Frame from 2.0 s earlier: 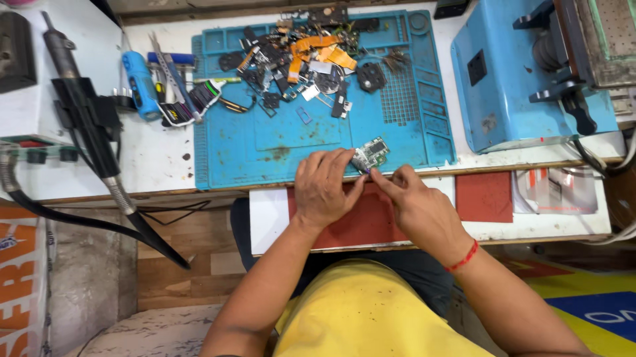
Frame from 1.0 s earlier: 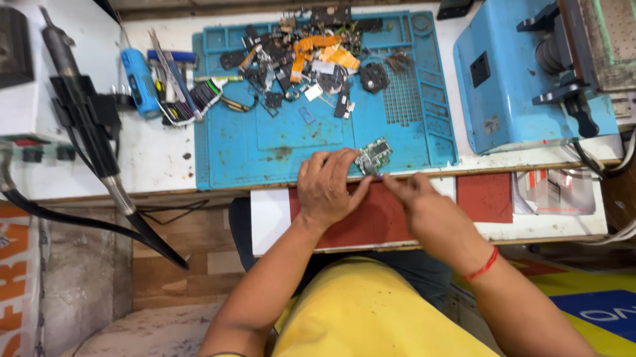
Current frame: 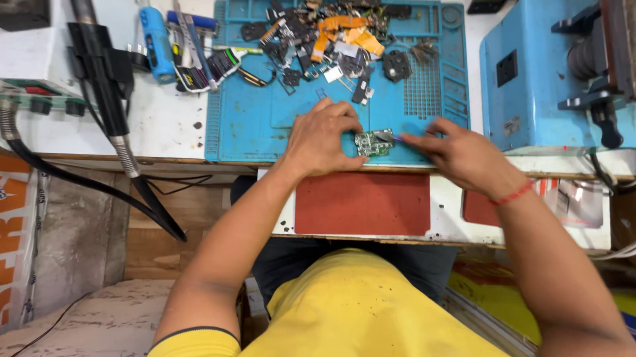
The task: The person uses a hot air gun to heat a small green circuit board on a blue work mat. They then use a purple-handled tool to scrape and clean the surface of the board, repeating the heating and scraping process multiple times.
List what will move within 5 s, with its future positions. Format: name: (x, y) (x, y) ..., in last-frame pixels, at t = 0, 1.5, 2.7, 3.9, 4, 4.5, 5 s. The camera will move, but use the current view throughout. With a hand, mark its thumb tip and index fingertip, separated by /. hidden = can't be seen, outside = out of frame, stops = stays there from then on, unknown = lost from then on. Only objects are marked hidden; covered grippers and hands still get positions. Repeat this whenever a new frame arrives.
small green circuit board: (375, 143) (367, 136) (376, 144) (372, 133) (371, 135) (369, 127) (375, 142)
purple-handled toothbrush: (399, 140) (373, 151) (374, 166) (391, 154) (389, 156) (377, 138) (399, 136)
left hand: (359, 159)/(354, 133) (358, 153)/(351, 125) (368, 168)/(353, 142) (377, 162)/(354, 134) (377, 159)/(354, 136) (371, 161)/(356, 132) (371, 164)/(357, 137)
right hand: (427, 151)/(398, 135) (419, 154)/(382, 133) (397, 183)/(382, 158) (411, 175)/(394, 151) (409, 180)/(395, 158) (394, 176)/(379, 148) (402, 179)/(390, 145)

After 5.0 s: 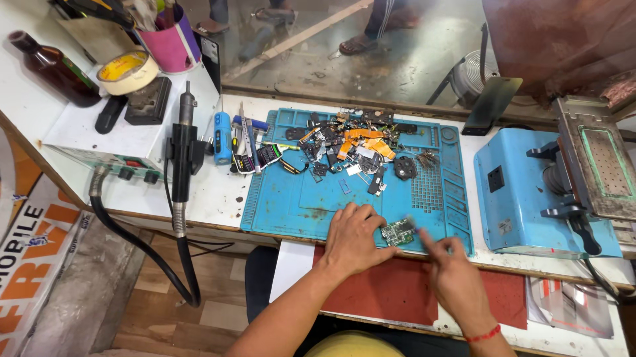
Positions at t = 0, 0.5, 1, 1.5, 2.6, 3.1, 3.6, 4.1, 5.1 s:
small green circuit board: (397, 233) (401, 234) (401, 231) (403, 232) (401, 229) (402, 233) (403, 221) (402, 230) (399, 226)
purple-handled toothbrush: (418, 230) (424, 230) (419, 230) (421, 248) (403, 248) (399, 245) (397, 253) (423, 246) (413, 226)
right hand: (422, 270)/(411, 238) (431, 267)/(419, 237) (429, 271)/(416, 243) (435, 266)/(420, 237) (437, 267)/(413, 236) (428, 262)/(407, 235) (423, 284)/(408, 253) (438, 277)/(422, 248) (431, 250)/(411, 226)

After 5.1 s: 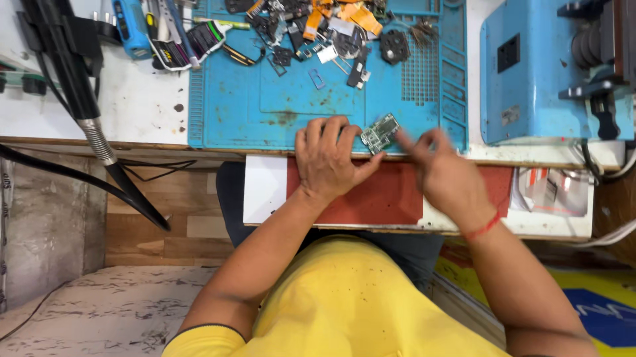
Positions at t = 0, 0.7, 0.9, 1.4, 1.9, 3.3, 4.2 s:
small green circuit board: (380, 134) (381, 127) (380, 134) (378, 131) (381, 131) (378, 148) (378, 144)
purple-handled toothbrush: (396, 132) (375, 127) (394, 151) (401, 131) (399, 118) (387, 153) (402, 152)
left hand: (381, 156)/(358, 135) (380, 154)/(356, 128) (379, 151)/(355, 125) (377, 151)/(358, 126) (380, 151)/(361, 129) (358, 166)/(363, 135) (363, 161)/(362, 136)
right hand: (416, 159)/(394, 133) (410, 164)/(386, 138) (413, 165)/(392, 139) (416, 164)/(400, 143) (421, 157)/(401, 132) (419, 170)/(395, 155) (425, 179)/(409, 152)

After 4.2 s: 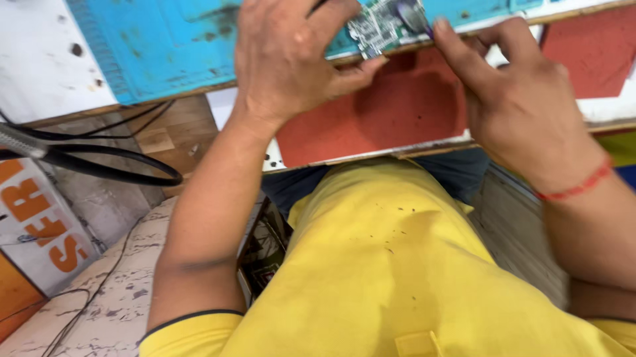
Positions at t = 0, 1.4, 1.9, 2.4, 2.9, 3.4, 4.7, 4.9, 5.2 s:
small green circuit board: (386, 24) hidden (381, 31) (379, 25) outside (375, 30) (375, 22) (374, 18) (371, 17)
purple-handled toothbrush: (429, 29) hidden hidden (388, 43) (393, 40) (397, 36) (408, 21) (405, 19) outside
right hand: (474, 69)/(442, 25) (472, 79)/(444, 54) (448, 58)/(413, 34) (446, 70)/(413, 35) (444, 56)/(410, 7) (443, 71)/(409, 23) (458, 61)/(425, 3) (449, 62)/(417, 10) (452, 51)/(418, 2)

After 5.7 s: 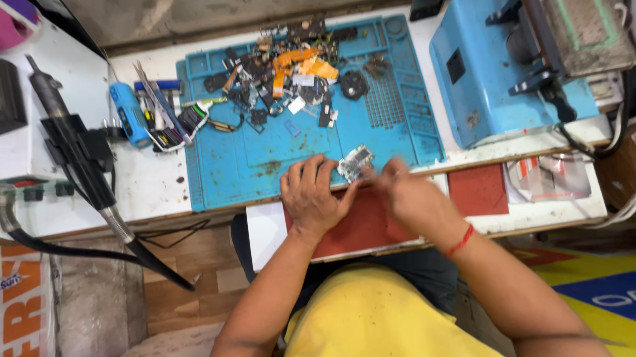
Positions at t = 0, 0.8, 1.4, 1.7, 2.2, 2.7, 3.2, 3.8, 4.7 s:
small green circuit board: (355, 164) (355, 158) (357, 161) (356, 156) (357, 160) (359, 162) (358, 160) (363, 146) (363, 146)
purple-handled toothbrush: (366, 174) (375, 146) (367, 163) (373, 137) (371, 163) (358, 181) (367, 173) (404, 172) (357, 218)
left hand: (358, 180)/(335, 162) (360, 179)/(336, 162) (360, 176)/(335, 159) (360, 176)/(335, 159) (360, 178)/(335, 161) (358, 178)/(335, 161) (358, 179)/(335, 160) (364, 166)/(346, 141) (354, 225)/(359, 223)
right hand: (391, 183)/(367, 161) (397, 183)/(370, 160) (406, 172)/(376, 152) (400, 170)/(373, 148) (392, 182)/(373, 161) (396, 193)/(368, 168) (400, 182)/(373, 160) (405, 186)/(399, 164) (372, 204)/(370, 188)

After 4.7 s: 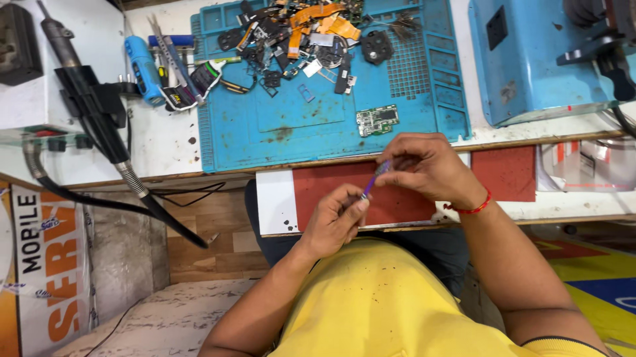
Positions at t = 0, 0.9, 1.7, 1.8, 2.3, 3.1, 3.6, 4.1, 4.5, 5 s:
small green circuit board: (378, 120) (374, 132) (365, 126) (361, 132) (359, 129) (360, 127) (361, 128) (361, 125) (380, 139) (372, 136)
purple-handled toothbrush: (366, 194) (355, 179) (350, 164) (349, 160) (350, 168) (349, 152) (348, 171) (416, 168) (428, 131) (384, 138)
left hand: (361, 202)/(368, 200) (339, 200)/(351, 170) (345, 192)/(343, 172) (344, 187)/(338, 166) (348, 179)/(344, 172) (352, 189)/(351, 196) (343, 204)/(341, 183) (393, 193)/(399, 179) (374, 150)/(369, 102) (368, 161)/(356, 107)
right hand: (381, 181)/(381, 165) (384, 142)/(383, 113) (377, 140)/(379, 112) (379, 142)/(379, 116) (380, 135)/(377, 114) (381, 137)/(378, 117) (381, 137)/(380, 117) (411, 169)/(402, 153) (430, 159)/(425, 124) (398, 172)/(380, 138)

